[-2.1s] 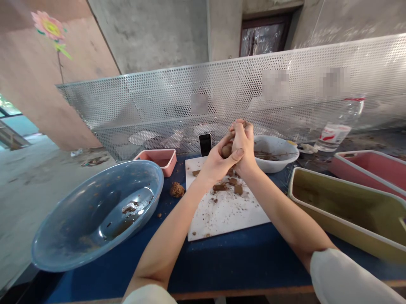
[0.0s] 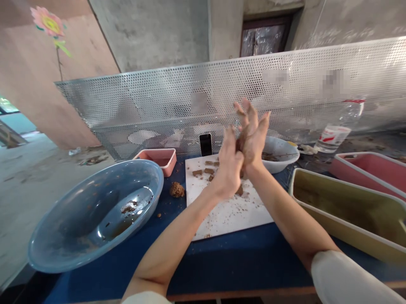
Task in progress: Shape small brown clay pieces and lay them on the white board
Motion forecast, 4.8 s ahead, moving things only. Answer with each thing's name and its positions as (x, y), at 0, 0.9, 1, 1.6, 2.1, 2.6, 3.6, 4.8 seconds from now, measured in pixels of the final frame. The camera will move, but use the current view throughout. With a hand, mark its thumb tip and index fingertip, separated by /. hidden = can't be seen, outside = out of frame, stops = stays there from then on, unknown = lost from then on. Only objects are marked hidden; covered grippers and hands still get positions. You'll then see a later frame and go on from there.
brown clay piece, oval: (240, 149) (211, 202) (212, 204) (212, 212) (215, 210) (215, 210) (218, 211) (232, 196)
left hand: (241, 149)/(237, 123) (216, 201)/(211, 181) (214, 204)/(211, 185) (221, 218)/(217, 196) (220, 214)/(214, 192) (220, 214)/(215, 192) (221, 214)/(212, 191) (211, 197)/(207, 188)
right hand: (268, 108)/(240, 100) (221, 210)/(216, 192) (220, 215)/(214, 196) (218, 222)/(213, 214) (217, 218)/(217, 213) (219, 218)/(216, 212) (221, 217)/(222, 218) (229, 194)/(232, 200)

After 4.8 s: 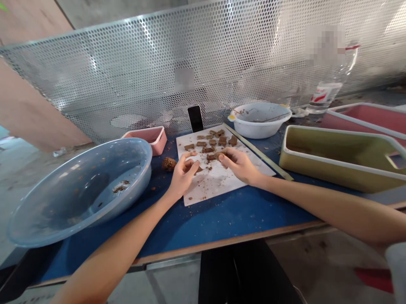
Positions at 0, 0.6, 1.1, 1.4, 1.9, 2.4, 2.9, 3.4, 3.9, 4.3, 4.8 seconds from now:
brown clay piece, oval: (223, 157) (218, 168) (218, 172) (218, 175) (217, 174) (217, 173) (217, 176) (217, 178) (215, 173) (212, 173) (207, 176)
small brown clay piece, teardrop-shaped: (192, 166) (192, 169) (192, 169) (192, 170) (193, 169) (193, 170) (193, 171) (193, 168) (200, 173) hidden hidden
left hand: (201, 160)/(197, 156) (197, 159)/(194, 158) (196, 160)/(194, 158) (196, 161)/(194, 158) (197, 161)/(194, 158) (197, 162)/(194, 159) (196, 162)/(194, 158) (198, 166)/(197, 158) (198, 166)/(199, 161) (208, 172)/(210, 176) (216, 176)/(212, 179)
right hand: (219, 154)/(223, 163) (212, 176)/(213, 171) (212, 178)/(208, 171) (211, 184)/(211, 176) (214, 178)/(208, 172) (213, 178)/(210, 176) (214, 178)/(211, 177) (214, 180)/(210, 180) (214, 180)/(202, 162) (213, 180)/(211, 152) (212, 183)/(210, 157)

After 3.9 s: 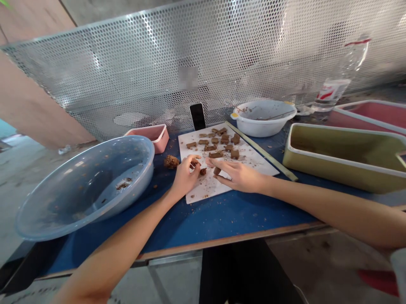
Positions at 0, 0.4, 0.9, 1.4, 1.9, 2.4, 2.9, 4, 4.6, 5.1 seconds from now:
brown clay piece, oval: (217, 171) (215, 171) (209, 174) (207, 169) (206, 170) (199, 166) (199, 166) (215, 174) (214, 174) (216, 177)
left hand: (200, 164)/(201, 159) (210, 170)/(212, 174) (218, 174)/(214, 177) (214, 170)/(213, 172) (215, 170)/(212, 175) (207, 163)/(207, 163) (208, 165)/(206, 156) (215, 176)/(216, 173) (215, 178)/(217, 179) (216, 179)/(214, 182)
right hand: (216, 178)/(204, 159) (215, 178)/(214, 149) (215, 181)/(212, 155) (214, 183)/(209, 155) (214, 181)/(206, 155) (216, 177)/(208, 152) (217, 176)/(208, 152) (214, 178)/(209, 170) (213, 184)/(207, 171) (214, 180)/(208, 173)

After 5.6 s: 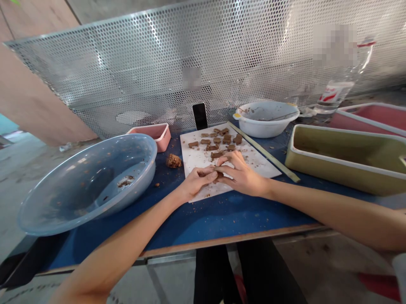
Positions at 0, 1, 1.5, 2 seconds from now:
brown clay piece, oval: (219, 175) (230, 172) stops
left hand: (218, 174)/(217, 182) (193, 156)/(200, 154) (191, 155)/(196, 154) (192, 156)/(197, 156)
right hand: (218, 175)/(211, 171) (218, 174)/(214, 163) (228, 171)/(217, 148) (220, 171)/(213, 151)

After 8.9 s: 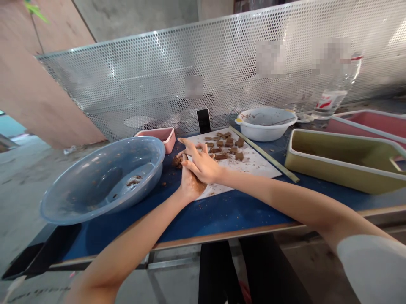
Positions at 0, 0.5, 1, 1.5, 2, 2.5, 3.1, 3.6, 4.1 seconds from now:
brown clay piece, oval: hidden hidden (202, 169) (210, 167) (216, 164) (217, 168) (218, 176) (223, 182) hidden
left hand: (191, 149)/(201, 144) (187, 145)/(200, 145) (188, 149)/(203, 155) (204, 152)/(212, 159) (217, 163)/(217, 165) (221, 167)/(219, 167) (205, 158)/(212, 159) (197, 158)/(201, 153) (182, 154)/(182, 149)
right hand: (180, 161)/(176, 137) (180, 158)/(176, 137) (193, 179)/(195, 165) (212, 170)/(207, 163) (214, 172)/(214, 160) (216, 170)/(215, 164) (218, 182)/(216, 174) (220, 172)/(218, 171) (199, 171)/(195, 162)

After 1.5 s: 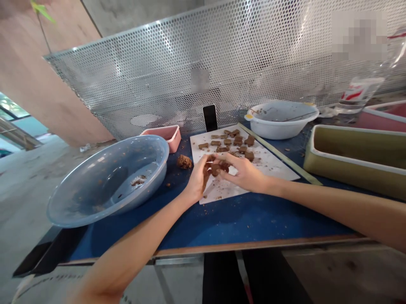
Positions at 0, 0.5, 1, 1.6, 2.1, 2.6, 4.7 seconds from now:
brown clay piece, oval: (216, 168) (224, 165) (225, 169) (225, 178) (230, 184) hidden (231, 185)
left hand: (210, 151)/(218, 159) (225, 164)/(224, 165) (229, 168)/(227, 168) (211, 158)/(218, 159) (202, 157)/(207, 152) (187, 153)/(187, 147) (191, 156)/(193, 151)
right hand: (218, 172)/(214, 164) (221, 173)/(221, 160) (223, 172)/(222, 164) (225, 185)/(223, 175) (228, 173)/(226, 172) (204, 172)/(200, 161) (233, 184)/(233, 178)

